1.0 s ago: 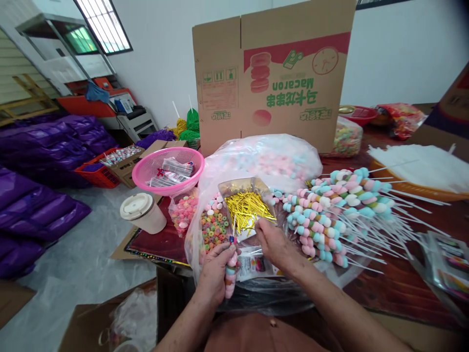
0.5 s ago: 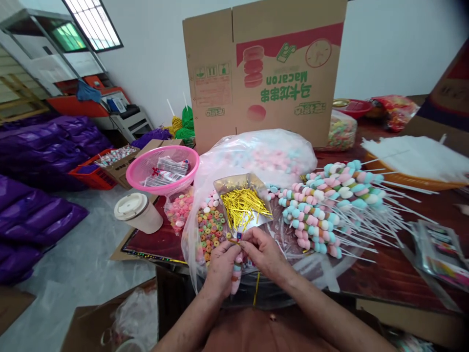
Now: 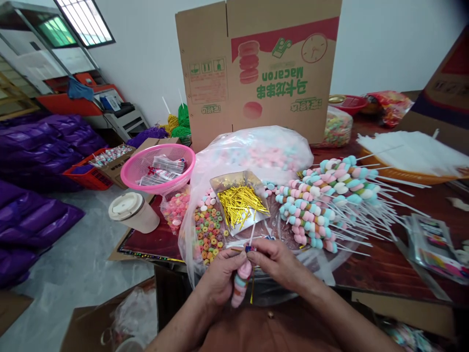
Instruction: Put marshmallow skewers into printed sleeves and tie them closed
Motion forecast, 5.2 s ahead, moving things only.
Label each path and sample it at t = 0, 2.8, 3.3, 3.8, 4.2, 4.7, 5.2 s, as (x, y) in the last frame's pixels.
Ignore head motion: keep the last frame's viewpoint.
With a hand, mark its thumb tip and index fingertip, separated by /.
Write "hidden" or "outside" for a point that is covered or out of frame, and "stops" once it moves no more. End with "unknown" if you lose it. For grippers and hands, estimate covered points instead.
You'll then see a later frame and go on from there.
clear printed sleeve: hidden (271, 244) (271, 244) (271, 244) (273, 246) (272, 237) (278, 233)
left hand: (248, 253)/(247, 265) (253, 264)/(252, 259) unknown
right hand: (246, 254)/(245, 258) (388, 263)/(391, 257) (450, 243)/(456, 240) outside (351, 258)/(354, 271) (280, 230)/(279, 235) (283, 228)/(283, 231)

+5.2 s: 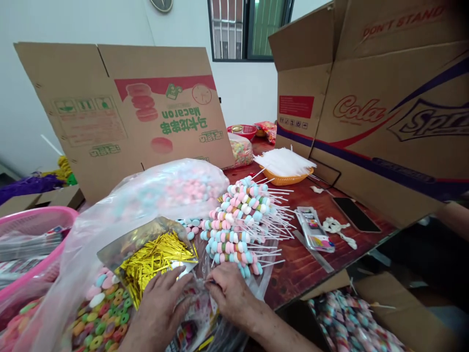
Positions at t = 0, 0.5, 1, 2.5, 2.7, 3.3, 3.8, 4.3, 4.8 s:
clear printed sleeve: (196, 303) (203, 304) (204, 305) (170, 334) (174, 341) (168, 318) (174, 314) (164, 304) (161, 305)
pastel marshmallow skewer: hidden hidden hidden (236, 284) (228, 301) (182, 312) (180, 309) stops
left hand: (191, 294)/(195, 283) (206, 299)/(205, 289) (217, 308)/(207, 291) (160, 326)/(168, 327) (176, 317)/(175, 322) (145, 277)/(152, 261) (163, 277)/(179, 289) (136, 271)/(144, 276) (132, 274)/(143, 276)
right hand: (207, 287)/(207, 291) (210, 282)/(216, 295) (218, 282)/(229, 299) (278, 276)/(257, 267) (273, 285)/(250, 277) (211, 323)/(215, 342) (198, 326)/(196, 347) (220, 320)/(205, 306) (218, 320)/(207, 307)

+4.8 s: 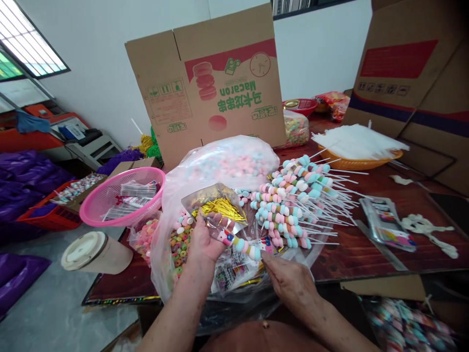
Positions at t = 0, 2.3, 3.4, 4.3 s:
clear printed sleeve: (229, 238) (230, 264) (199, 282) (204, 294)
pastel marshmallow skewer: (239, 244) (229, 265) (197, 284) (205, 296)
left hand: (206, 214)/(215, 216) (236, 269)/(234, 267) (205, 281)/(210, 275) (212, 267)/(216, 270)
right hand: (270, 263)/(259, 252) (249, 249)/(247, 249) (214, 248)/(218, 262) (213, 264)/(221, 272)

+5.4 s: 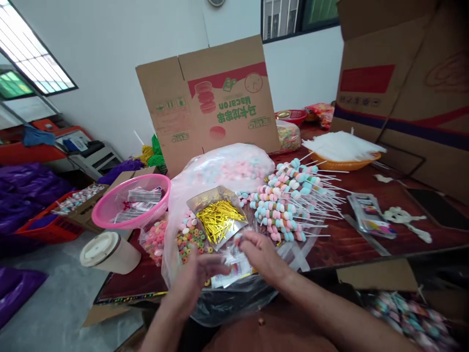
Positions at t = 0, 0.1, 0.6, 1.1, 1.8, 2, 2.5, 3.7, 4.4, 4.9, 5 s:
clear printed sleeve: (224, 262) (227, 238) (280, 238) hidden hidden hidden hidden hidden hidden hidden hidden
pastel marshmallow skewer: (224, 262) (227, 238) (280, 238) hidden hidden hidden hidden hidden hidden hidden hidden
clear printed sleeve: hidden hidden hidden (251, 245) (242, 247) (249, 247) (252, 246) (250, 255) (265, 263) (244, 252) (241, 253)
pastel marshmallow skewer: hidden hidden hidden hidden hidden hidden hidden (269, 251) (267, 264) (247, 253) (243, 255)
left hand: (195, 247)/(218, 252) (227, 254)/(238, 256) (277, 278)/(269, 284) (252, 233)/(248, 233) (241, 247)/(238, 239) (254, 251)/(251, 256) (247, 241)/(252, 247) (262, 272)/(257, 250) (276, 286)/(276, 252) (227, 228)/(228, 233) (227, 224)/(229, 228)
right hand: (237, 253)/(241, 262) (229, 264)/(234, 270) (280, 253)/(276, 241) outside (242, 241)/(244, 248) (255, 248)/(256, 251) (293, 195)/(294, 209) (306, 248)/(295, 252) (289, 269)/(284, 274) (271, 265)/(274, 279) (267, 271)/(268, 283)

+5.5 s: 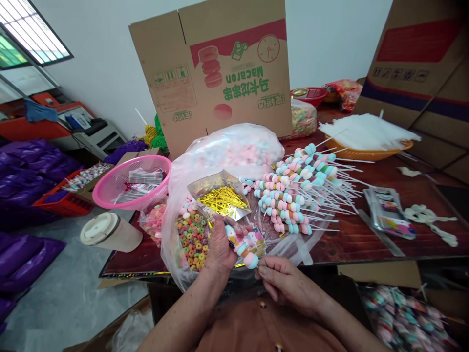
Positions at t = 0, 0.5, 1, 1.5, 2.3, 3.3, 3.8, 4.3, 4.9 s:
clear printed sleeve: (239, 244) (243, 242) (231, 228) (228, 232) (239, 242) (207, 261) (191, 270) (215, 274) (219, 289)
pastel marshmallow skewer: (241, 247) (243, 242) (231, 228) (228, 232) (239, 242) (207, 261) (191, 270) (215, 274) (219, 289)
gold twist tie: hidden hidden hidden hidden hidden hidden hidden (211, 240) (223, 259)
left hand: (214, 210)/(231, 225) (235, 215)/(238, 220) (251, 225)/(254, 232) (266, 251)/(267, 265) (249, 244)/(251, 256) (231, 272)/(232, 271) (197, 245)/(201, 248) (219, 247)/(224, 245) (226, 265)/(232, 260)
right hand: (257, 266)/(258, 280) (258, 255)/(260, 269) (254, 248)/(253, 261) (258, 247)/(258, 258) (253, 236)/(251, 235) (239, 273)/(239, 280) (218, 214)/(220, 219) (216, 244)/(223, 251) (220, 267)/(219, 276)

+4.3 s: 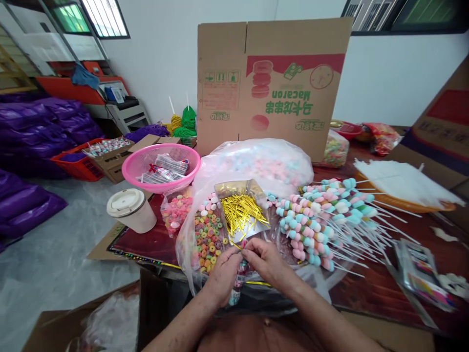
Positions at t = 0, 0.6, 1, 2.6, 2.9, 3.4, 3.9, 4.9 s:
clear printed sleeve: (237, 284) (250, 303) (250, 275) hidden hidden hidden hidden hidden
pastel marshmallow skewer: (237, 284) (250, 303) (250, 275) hidden hidden hidden hidden hidden
gold twist tie: (237, 246) (255, 272) (258, 250) hidden hidden hidden hidden hidden
clear printed sleeve: hidden hidden hidden (277, 261) (269, 254) (264, 262) (278, 259) (275, 260)
left hand: (244, 256)/(249, 255) (259, 279)/(260, 274) (257, 251)/(242, 235) (274, 260)/(268, 257) (269, 257)/(261, 245) (270, 248)/(270, 248) (284, 271)/(282, 263) (266, 253)/(275, 250)
right hand: (242, 252)/(247, 261) (257, 280)/(250, 289) (264, 259)/(263, 268) unknown

